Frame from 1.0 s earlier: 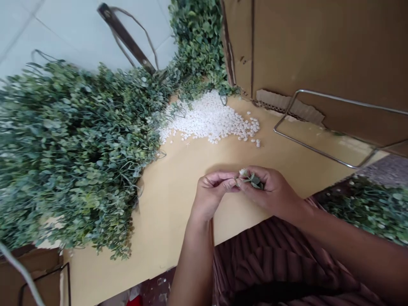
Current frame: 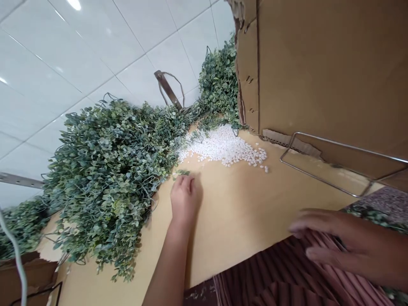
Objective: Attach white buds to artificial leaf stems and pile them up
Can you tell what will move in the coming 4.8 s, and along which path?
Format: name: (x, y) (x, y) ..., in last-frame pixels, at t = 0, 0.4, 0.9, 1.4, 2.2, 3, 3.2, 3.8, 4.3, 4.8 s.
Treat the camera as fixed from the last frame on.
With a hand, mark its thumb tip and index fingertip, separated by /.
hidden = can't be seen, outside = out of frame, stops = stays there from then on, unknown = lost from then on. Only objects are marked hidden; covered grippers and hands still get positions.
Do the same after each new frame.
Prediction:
green artificial leaf sprig: (182, 173) (231, 186) (236, 190) (253, 197) (277, 201) (264, 208) stops
left hand: (192, 182)/(196, 180) (245, 214)/(255, 211) (222, 193)/(225, 186) (243, 198)/(248, 196) (263, 168)/(267, 169) (251, 191)/(249, 189) (253, 191)/(251, 187) (254, 194)/(250, 190) (258, 198)/(253, 192) (258, 198)/(253, 192)

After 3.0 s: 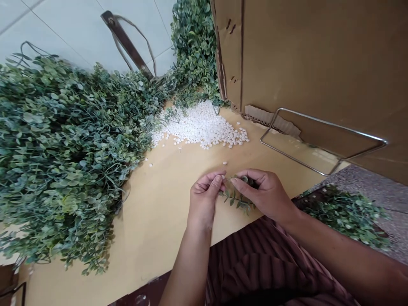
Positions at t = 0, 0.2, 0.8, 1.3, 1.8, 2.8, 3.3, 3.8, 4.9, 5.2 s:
green artificial leaf sprig: (240, 193) (240, 194) (239, 194) (241, 195) (241, 196) (242, 197) (242, 197) (240, 195) (246, 202) (240, 208)
small white bud: hidden hidden (227, 178) (230, 180) (230, 180) hidden hidden (231, 178) (263, 194) (243, 234)
left hand: (227, 177)/(226, 174) (229, 177)/(228, 171) (231, 179)/(227, 174) (234, 183)/(230, 177) (234, 183)/(230, 177) (236, 184)/(233, 181) (235, 184)/(232, 181) (223, 182)/(226, 177) (220, 183)/(213, 183) (227, 184)/(222, 183)
right hand: (232, 180)/(231, 186) (234, 179)/(234, 186) (235, 179)/(236, 184) (237, 180)/(241, 188) (238, 180)/(243, 189) (238, 183)/(240, 190) (237, 183)/(239, 190) (236, 181)/(237, 185) (236, 189)/(237, 184) (225, 190)/(224, 190)

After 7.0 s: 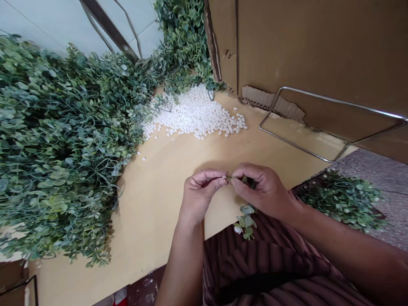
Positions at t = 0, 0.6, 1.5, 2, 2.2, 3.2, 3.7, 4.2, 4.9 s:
green artificial leaf sprig: (245, 210) (245, 211) (246, 211) (246, 211) (247, 211) (248, 213) (243, 182) (231, 173) (244, 167)
small white bud: (238, 228) (238, 230) (239, 230) (240, 230) (241, 231) (243, 237) (235, 186) hidden hidden
left hand: (230, 180)/(224, 174) (229, 180)/(223, 175) (230, 180)/(224, 174) (229, 179)/(224, 174) (231, 179)/(225, 174) (236, 185)/(227, 181) (221, 184)/(221, 166) (232, 179)/(228, 184) (199, 150)/(197, 146)
right hand: (233, 181)/(236, 190) (233, 181)/(237, 190) (235, 181)/(239, 190) (234, 182)/(239, 190) (234, 182)/(239, 191) (234, 183)/(238, 192) (238, 160)/(236, 167) (226, 182)/(233, 170) (233, 174)/(234, 173)

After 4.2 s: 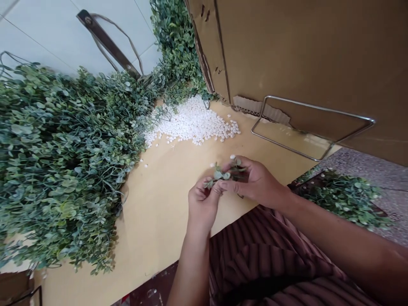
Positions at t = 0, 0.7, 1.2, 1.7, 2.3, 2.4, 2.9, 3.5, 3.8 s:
green artificial leaf sprig: (225, 174) (237, 169) (237, 173) (234, 179) (235, 182) (235, 182) (238, 181) stops
left hand: (226, 180)/(224, 185) (196, 155)/(195, 151) (202, 150)/(201, 150) (215, 180)/(213, 177) (214, 182)/(212, 177) (216, 183)/(213, 179) (221, 183)/(216, 178) (224, 181)/(219, 178) (225, 181)/(220, 179)
right hand: (220, 183)/(227, 171) (227, 176)/(229, 174) (226, 179)/(227, 180) (224, 186)/(228, 188) (221, 183)/(221, 190) (222, 183)/(222, 190) (225, 182)/(227, 189) stops

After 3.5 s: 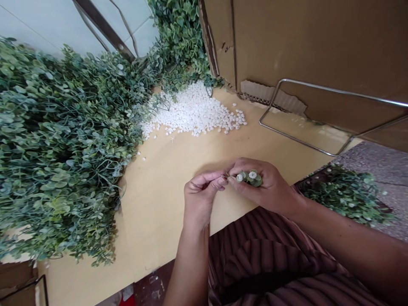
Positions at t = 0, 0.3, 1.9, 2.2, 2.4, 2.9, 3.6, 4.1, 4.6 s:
green leaf sprig with looped stem: hidden hidden hidden hidden hidden (145, 109) (208, 167) (213, 174) (220, 174)
left hand: (230, 178)/(224, 173) (231, 178)/(225, 175) (144, 141)/(139, 133) (150, 119)/(148, 110) (150, 115)/(152, 114) (146, 124)/(150, 125) (191, 182)/(195, 177) (203, 189)/(205, 188) (198, 190)/(200, 188)

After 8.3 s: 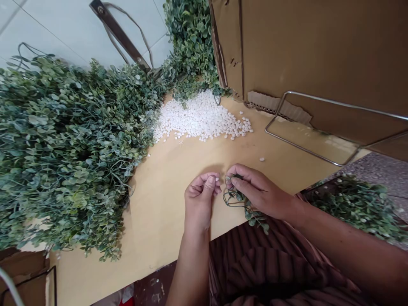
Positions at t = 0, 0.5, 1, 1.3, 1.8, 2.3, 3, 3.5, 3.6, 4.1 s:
small white bud: (217, 179) (218, 180) (218, 181) (220, 180) (221, 183) (222, 181) (224, 179) (224, 179) stops
left hand: (216, 176)/(218, 176) (222, 183)/(219, 175) (222, 182)/(219, 179) (224, 183)/(220, 178) (226, 184)/(222, 180) unknown

